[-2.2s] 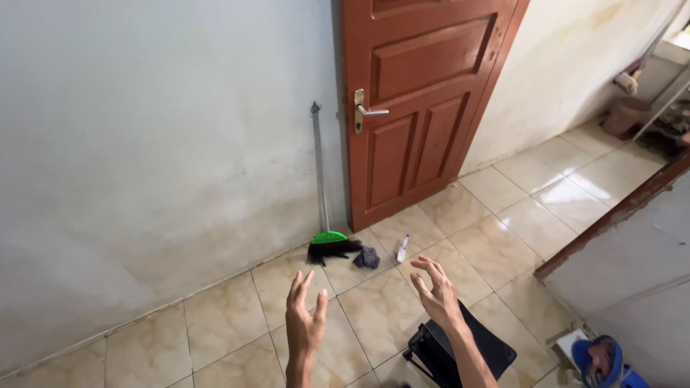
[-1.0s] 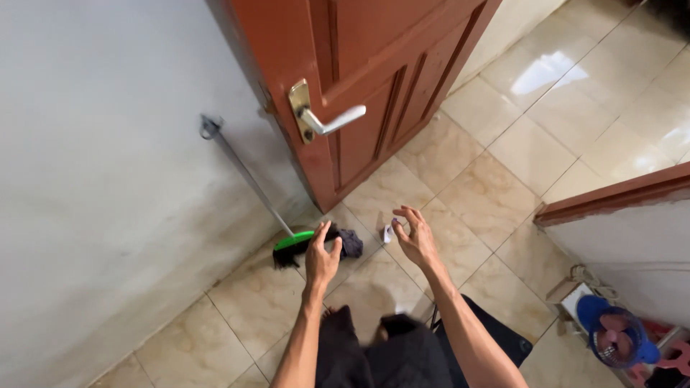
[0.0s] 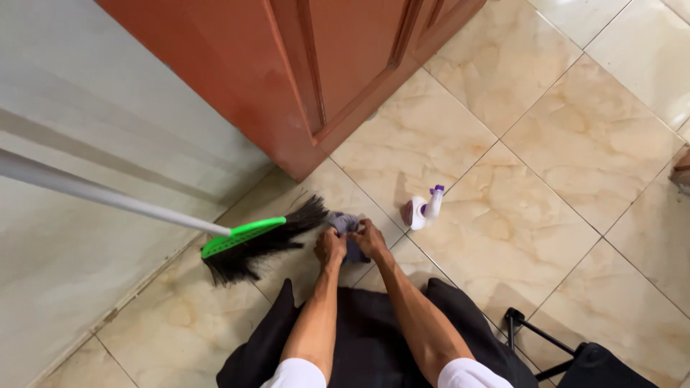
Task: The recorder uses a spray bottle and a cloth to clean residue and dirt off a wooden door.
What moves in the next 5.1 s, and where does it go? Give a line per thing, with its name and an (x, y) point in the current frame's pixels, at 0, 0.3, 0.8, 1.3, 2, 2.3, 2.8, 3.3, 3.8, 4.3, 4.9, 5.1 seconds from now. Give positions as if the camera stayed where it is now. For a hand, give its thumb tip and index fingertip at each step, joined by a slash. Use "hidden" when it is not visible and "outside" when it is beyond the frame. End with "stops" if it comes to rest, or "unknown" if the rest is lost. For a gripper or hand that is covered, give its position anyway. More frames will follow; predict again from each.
gray-purple cloth: (348, 234) (349, 223) (354, 193) (385, 228) (380, 256) (342, 228) (373, 210) (469, 139) (493, 109) (387, 101) (386, 111) (373, 103)
left hand: (346, 233)/(338, 234) (345, 224)/(340, 228) (351, 224)/(346, 223) unknown
right hand: (349, 233)/(361, 221) (356, 227)/(358, 226) (352, 261)/(367, 239) unknown

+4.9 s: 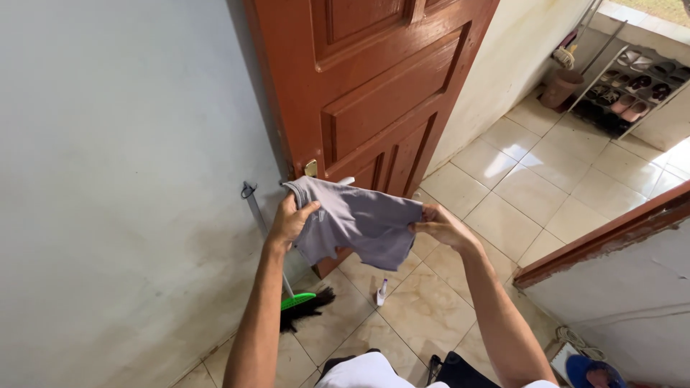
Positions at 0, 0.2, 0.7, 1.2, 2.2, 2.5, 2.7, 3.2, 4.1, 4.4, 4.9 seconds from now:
gray-purple cloth: (356, 222) (351, 219) (348, 231) (348, 219) (367, 241) (360, 236) (359, 225) (334, 245) (383, 230) (381, 223) (375, 235)
left hand: (316, 200)/(315, 194) (310, 207)/(312, 191) (291, 200)/(285, 172) (302, 204)/(296, 175) (304, 187)/(312, 172) (322, 190)/(329, 176) (271, 182)/(275, 173) (303, 185)/(305, 173) (359, 234)/(362, 202) (338, 203)/(345, 210) (334, 182)/(338, 192)
right hand: (408, 228)/(401, 221) (409, 234)/(404, 230) (412, 212)/(418, 202) (413, 207)/(410, 194) (399, 204)/(396, 200) (382, 209)/(377, 203) (415, 193)/(414, 187) (360, 227)/(354, 224) (386, 193)/(388, 194) (404, 189)/(407, 193) (405, 203)/(392, 202)

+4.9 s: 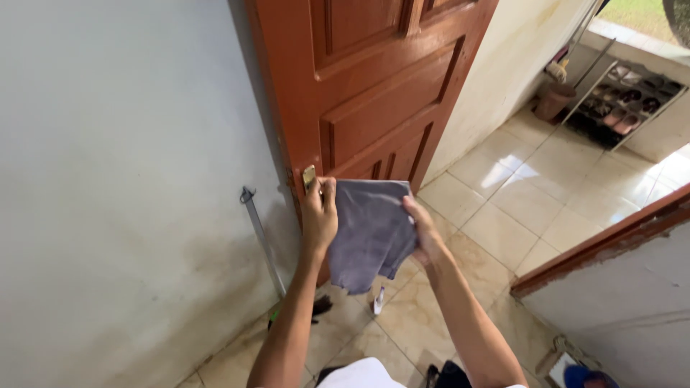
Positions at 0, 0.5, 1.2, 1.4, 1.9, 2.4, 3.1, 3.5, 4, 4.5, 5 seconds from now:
gray-purple cloth: (370, 230) (374, 233) (375, 226) (377, 221) (392, 229) (396, 246) (412, 248) (414, 240) (419, 236) (415, 235) (413, 241)
left hand: (332, 179)/(335, 188) (349, 222)/(350, 210) (356, 215)/(358, 203) (362, 216)/(358, 195) (368, 208)/(362, 209) (376, 216)/(374, 215) (405, 236)/(408, 233) (408, 227)/(410, 227) (410, 226)/(403, 222) (405, 218)/(414, 227) (383, 236)/(385, 244)
right hand: (399, 199)/(387, 199) (410, 210)/(386, 214) (396, 224)/(399, 204) (395, 224)/(400, 202) (423, 220)/(425, 223) (434, 234)/(408, 230) (423, 237)/(420, 235) (423, 232)/(418, 229) (429, 228)/(424, 228) (426, 227)/(422, 227) (424, 236)/(418, 238)

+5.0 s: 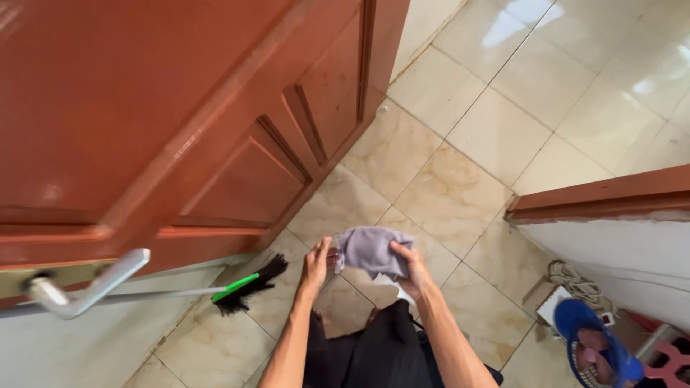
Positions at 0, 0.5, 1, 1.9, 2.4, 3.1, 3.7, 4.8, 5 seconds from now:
gray-purple cloth: (374, 251) (363, 257) (353, 256) outside hidden hidden hidden hidden hidden
spray bottle with purple nozzle: (336, 259) (335, 263) (342, 274) outside outside hidden hidden hidden hidden
left hand: (327, 240)/(336, 242) (341, 268)/(327, 254) (346, 277)/(341, 267) outside unknown
right hand: (391, 243)/(385, 240) (369, 249)/(366, 250) (357, 255)/(352, 255) outside unknown

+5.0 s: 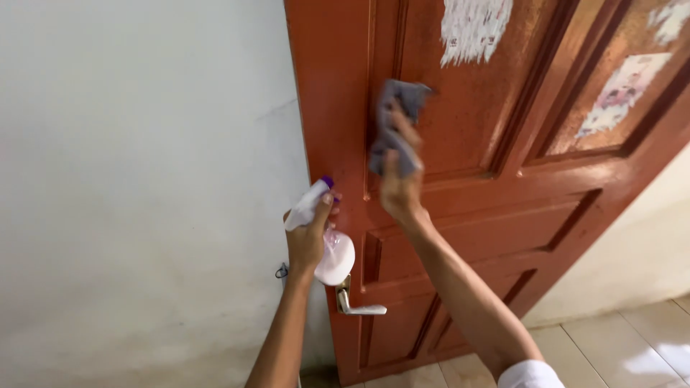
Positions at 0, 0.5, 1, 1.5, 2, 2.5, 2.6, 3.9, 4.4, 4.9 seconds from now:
gray-purple cloth: (397, 126) (365, 68) (368, 51) (366, 76) (372, 85) (369, 108) (370, 112) (358, 102) (354, 110) (351, 101)
spray bottle with purple nozzle: (327, 235) (326, 220) (322, 216) (324, 211) stops
left hand: (329, 196)/(334, 193) (324, 183)/(329, 180) (321, 180)/(328, 177) (322, 174)/(327, 171) (324, 174)/(330, 173) (317, 172)/(322, 164) (317, 172)/(323, 165) (316, 175)/(322, 170) stops
right hand: (393, 148)/(393, 118) (326, 115)/(328, 72) (326, 94)/(340, 48) (327, 114)/(341, 73) (332, 116)/(346, 77) (333, 135)/(347, 97) (334, 135)/(348, 98) (323, 130)/(332, 91) (320, 135)/(326, 97) (314, 129)/(319, 91)

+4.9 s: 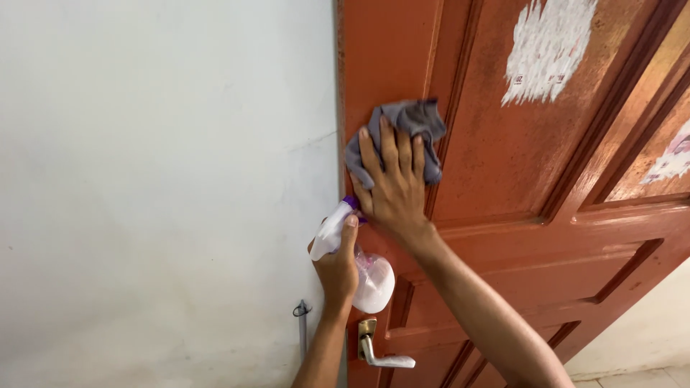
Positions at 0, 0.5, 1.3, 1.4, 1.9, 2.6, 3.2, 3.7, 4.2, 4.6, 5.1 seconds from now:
gray-purple cloth: (397, 141) (384, 123) (402, 130) (421, 103) (402, 117) (418, 92) (408, 89) (399, 93) (411, 134) (449, 98) (450, 116)
spray bottle with purple nozzle: (362, 259) (360, 263) (362, 268) (365, 268) (367, 267) (386, 240) stops
left hand: (350, 218)/(356, 217) (347, 222)/(352, 219) (351, 226)/(358, 224) (354, 226)/(361, 225) (358, 224)/(365, 221) (369, 200)/(376, 192) (361, 196)/(365, 189) (361, 193)/(363, 186) (356, 194)/(355, 186) (363, 191)/(365, 186) (363, 191)/(365, 186)
right hand: (354, 169)/(364, 131) (345, 160)/(343, 117) (361, 161)/(366, 119) (370, 144)/(384, 100) (361, 152)/(368, 112) (377, 151)/(379, 103) (374, 150)/(366, 97) (371, 154)/(363, 109) (381, 179)/(385, 131) (405, 145)/(424, 97) (414, 155)/(426, 112)

